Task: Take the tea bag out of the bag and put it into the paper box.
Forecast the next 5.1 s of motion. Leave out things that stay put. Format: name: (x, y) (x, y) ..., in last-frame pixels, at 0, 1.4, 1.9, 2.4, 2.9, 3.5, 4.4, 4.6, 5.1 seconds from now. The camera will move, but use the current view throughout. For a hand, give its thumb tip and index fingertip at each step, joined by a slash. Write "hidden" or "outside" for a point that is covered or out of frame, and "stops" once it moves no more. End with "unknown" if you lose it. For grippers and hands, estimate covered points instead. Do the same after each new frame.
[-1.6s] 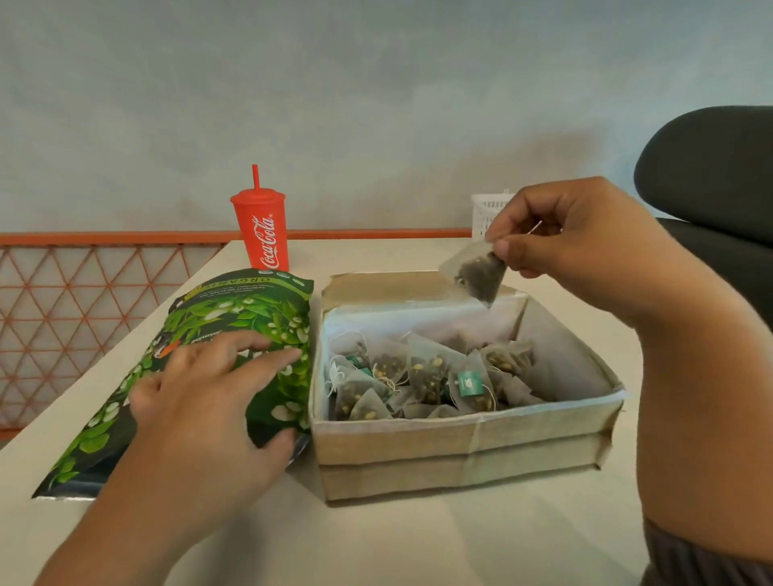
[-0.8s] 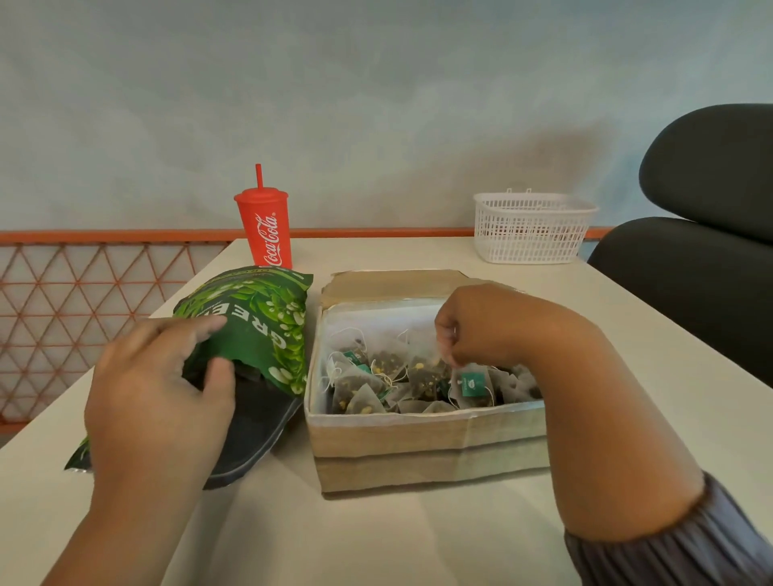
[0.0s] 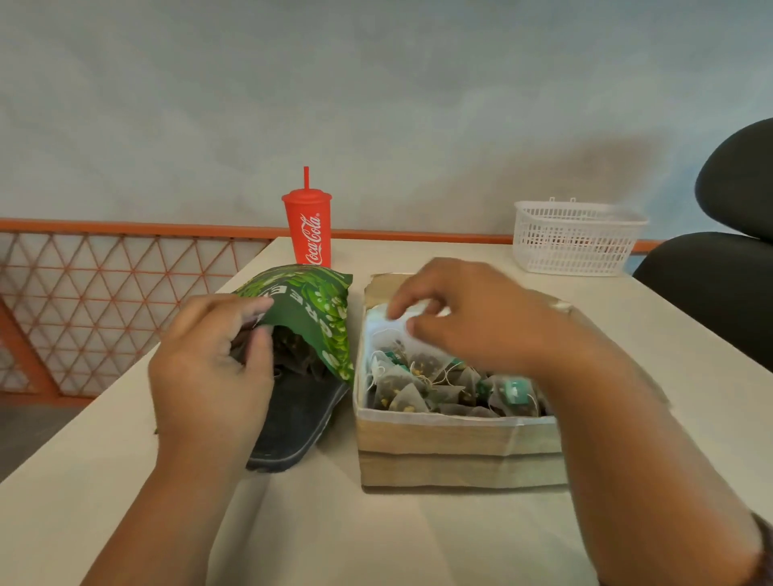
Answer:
green tea pouch: (287, 350) (248, 322) (260, 328) (260, 328) (260, 328) (260, 343) (274, 340) (252, 328) (233, 352)
pyramid tea bag: hidden (316, 348) (304, 344) (321, 338) (336, 333) (490, 302) hidden hidden hidden
left hand: (256, 325)/(265, 299) (308, 354)/(327, 344) (285, 315)/(293, 300) (313, 329)/(301, 305) (310, 330)/(296, 298) (235, 365)/(263, 315) (258, 312)/(260, 295) (326, 345)/(327, 333) (292, 358)/(282, 321)
right hand: (400, 318)/(374, 316) (332, 313)/(290, 260) (303, 356)/(278, 290) (295, 334)/(284, 298) (333, 302)/(341, 312) (486, 256)/(493, 275) (326, 337)/(283, 287) (343, 324)/(295, 270) (311, 344)/(248, 285)

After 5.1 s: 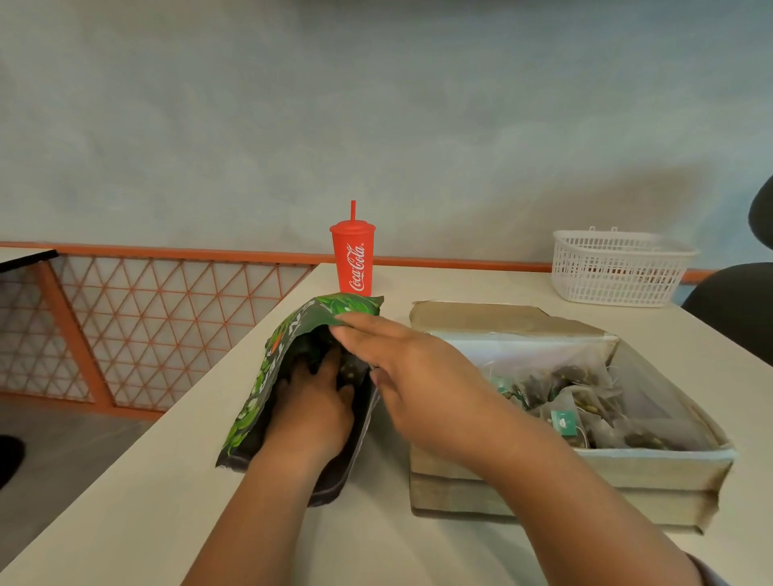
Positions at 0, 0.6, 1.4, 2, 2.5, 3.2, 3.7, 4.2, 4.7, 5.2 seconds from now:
green tea pouch: (308, 375) (323, 365) (342, 365) (342, 365) (329, 373) (341, 374) (323, 349) (324, 349) (341, 359) (341, 359)
pyramid tea bag: hidden (361, 386) (361, 371) (382, 354) (520, 322) hidden hidden hidden hidden hidden
pyramid tea bag: hidden hidden (350, 416) (350, 416) (350, 416) (350, 416) (352, 393) (353, 377) (362, 362) (383, 357)
left hand: (344, 380)/(334, 345) (346, 371)/(362, 361) (359, 340)/(362, 325) (348, 334)/(347, 327) (311, 376)/(337, 337) (302, 357)/(319, 328) (373, 358)/(381, 345) (336, 375)/(344, 352) (346, 353)/(343, 320) (350, 344)/(358, 336)
right hand: (372, 370)/(319, 314) (394, 349)/(348, 301) (354, 389)/(344, 342) (415, 318)/(407, 315) (532, 285)/(514, 287) (401, 363)/(379, 367) (397, 363)/(355, 307) (386, 334)/(364, 272) (375, 378)/(351, 333) (392, 317)/(394, 330)

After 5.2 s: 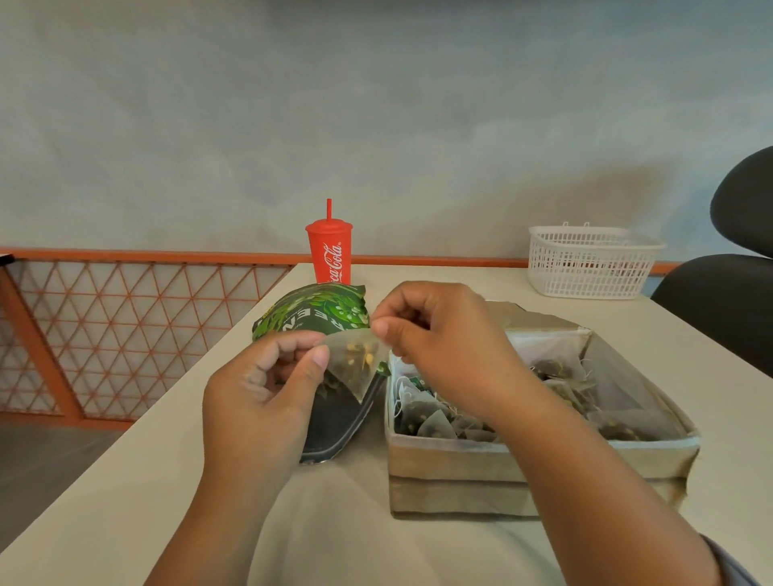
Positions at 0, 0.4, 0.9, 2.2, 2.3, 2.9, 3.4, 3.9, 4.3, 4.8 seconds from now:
green tea pouch: (314, 362) (320, 366) (321, 368) (280, 383) (279, 382) (281, 382) (287, 361) (291, 365) (315, 372) (319, 375)
pyramid tea bag: (355, 360) (460, 325) (493, 416) stops
pyramid tea bag: hidden hidden hidden hidden hidden hidden (356, 375) (353, 357) (453, 300) hidden
left hand: (323, 347)/(330, 339) (311, 368)/(312, 383) (296, 374)/(293, 326) (306, 392)/(301, 361) (308, 390)/(304, 381) (319, 390)/(329, 354) (340, 371)/(354, 367) (343, 352)/(355, 342) (320, 356)/(314, 327) (278, 357)/(297, 327)
right hand: (365, 318)/(366, 331) (465, 281)/(460, 284) (443, 336)/(431, 333) (338, 383)/(284, 321) (338, 382)/(284, 322) (345, 374)/(298, 312) (366, 366)/(324, 300) (350, 375)/(328, 326) (447, 298)/(448, 289) (465, 309)/(445, 293)

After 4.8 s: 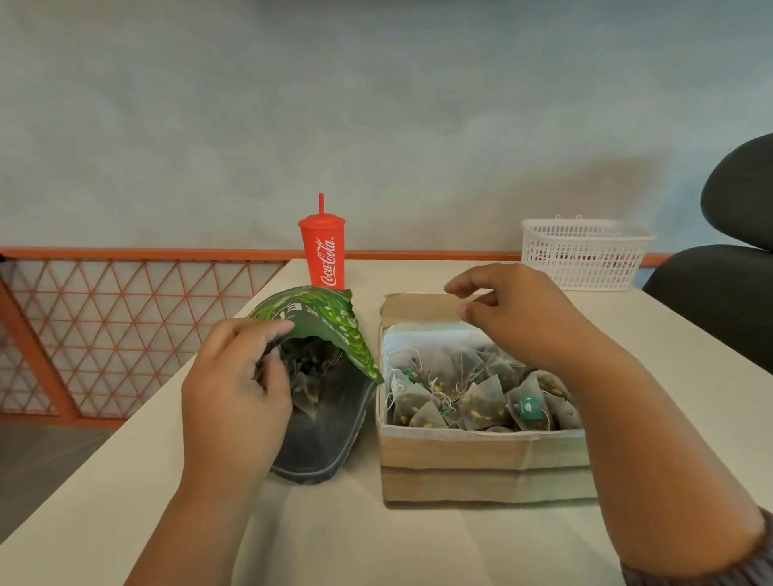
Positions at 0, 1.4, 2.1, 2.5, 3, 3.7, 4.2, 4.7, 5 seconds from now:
green tea pouch: (310, 369) (275, 375) (281, 360) (301, 365) (294, 372) (300, 370) (282, 344) (266, 381) (258, 389)
pyramid tea bag: hidden (314, 405) (354, 373) (413, 312) (457, 301) hidden hidden hidden hidden
left hand: (269, 351)/(288, 320) (303, 381)/(322, 370) (318, 369)/(351, 346) (302, 353)/(326, 333) (296, 399)/(321, 333) (265, 340)/(274, 318) (321, 357)/(341, 346) (306, 383)/(294, 337) (307, 395)/(298, 364)
right hand: (455, 301)/(435, 285) (355, 366)/(290, 310) (314, 416)/(297, 317) (388, 333)/(372, 271) (425, 300)/(428, 253) (315, 399)/(281, 375) (345, 363)/(306, 284) (347, 373)/(277, 302) (335, 384)/(253, 315)

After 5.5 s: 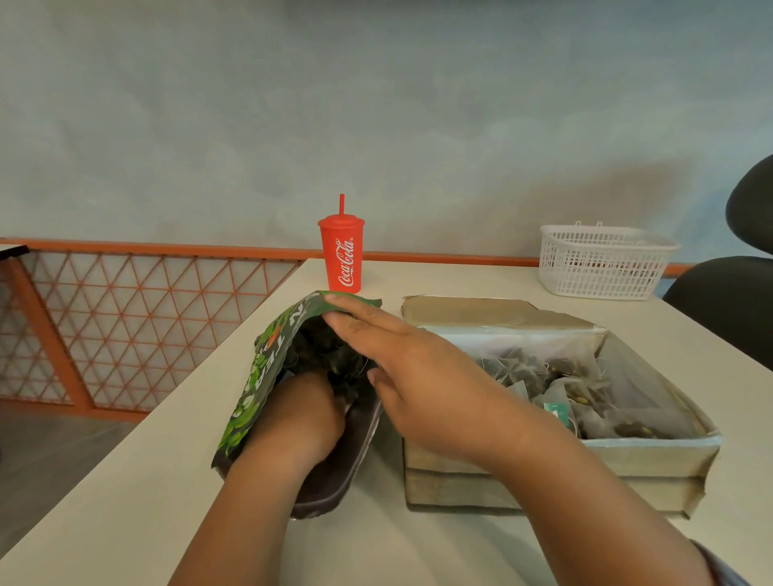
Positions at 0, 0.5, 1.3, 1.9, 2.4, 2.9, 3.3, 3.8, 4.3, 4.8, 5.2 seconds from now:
green tea pouch: (300, 381) (309, 360) (313, 373) (322, 380) (320, 379) (334, 377) stops
bunch of pyramid tea bags: hidden (356, 392) (382, 349) (446, 352) (461, 387) (444, 400) (466, 371) (436, 410) (452, 400) (448, 401) (443, 402)
left hand: (340, 380)/(332, 384) (345, 361)/(356, 367) (364, 347)/(366, 336) (345, 418)/(361, 340) (292, 398)/(325, 339) (315, 361)/(308, 326) (311, 349)/(307, 327) (301, 349)/(309, 321) (307, 339)/(301, 320) (299, 344)/(303, 330) (298, 342)/(302, 331)
right hand: (373, 370)/(310, 301) (382, 354)/(348, 286) (358, 357)/(343, 297) (431, 349)/(418, 326) (464, 342)/(449, 354) (445, 360)/(418, 357) (496, 312)/(467, 303) (458, 402)/(414, 392) (476, 375)/(479, 387) (462, 383)/(465, 397) (494, 401)/(487, 405)

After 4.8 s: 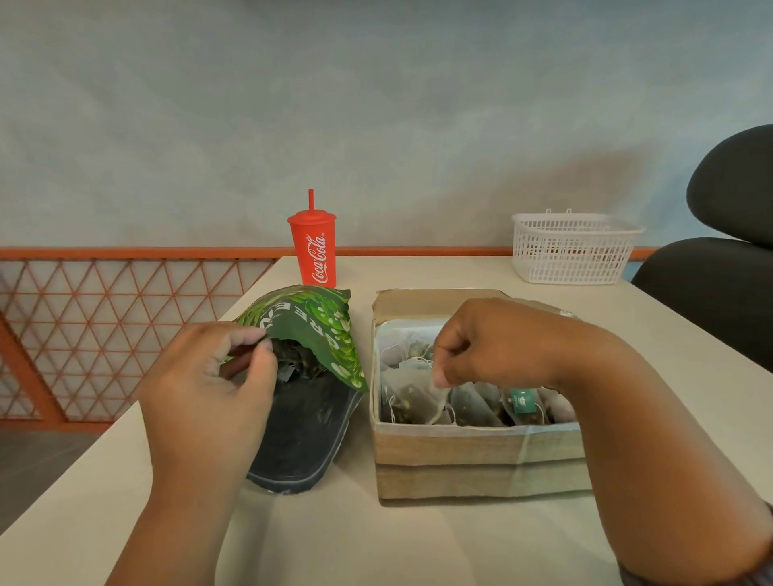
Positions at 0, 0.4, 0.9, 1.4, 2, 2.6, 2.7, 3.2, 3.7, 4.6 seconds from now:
green tea pouch: (300, 375) (299, 374) (297, 371) (278, 330) (280, 345) (314, 334) (319, 332) (320, 327) (318, 344) (303, 347)
pyramid tea bag with white tag: hidden hidden hidden hidden hidden hidden hidden (338, 353) (313, 374) (406, 392)
left hand: (259, 345)/(263, 330) (258, 343)/(262, 331) (275, 323)/(279, 308) (329, 366)/(341, 354) (306, 348)/(299, 333) (328, 342)/(325, 331) (335, 333)/(333, 322) (334, 320)/(342, 307) (296, 347)/(308, 328) (414, 400)/(414, 368)
right hand: (428, 375)/(431, 389) (461, 392)/(455, 396) (333, 404)/(286, 336) (348, 340)/(310, 257) (352, 352)/(298, 263) (391, 342)/(342, 255) (395, 340)/(349, 255) (392, 337)/(349, 259) (358, 356)/(324, 292) (507, 312)/(496, 307)

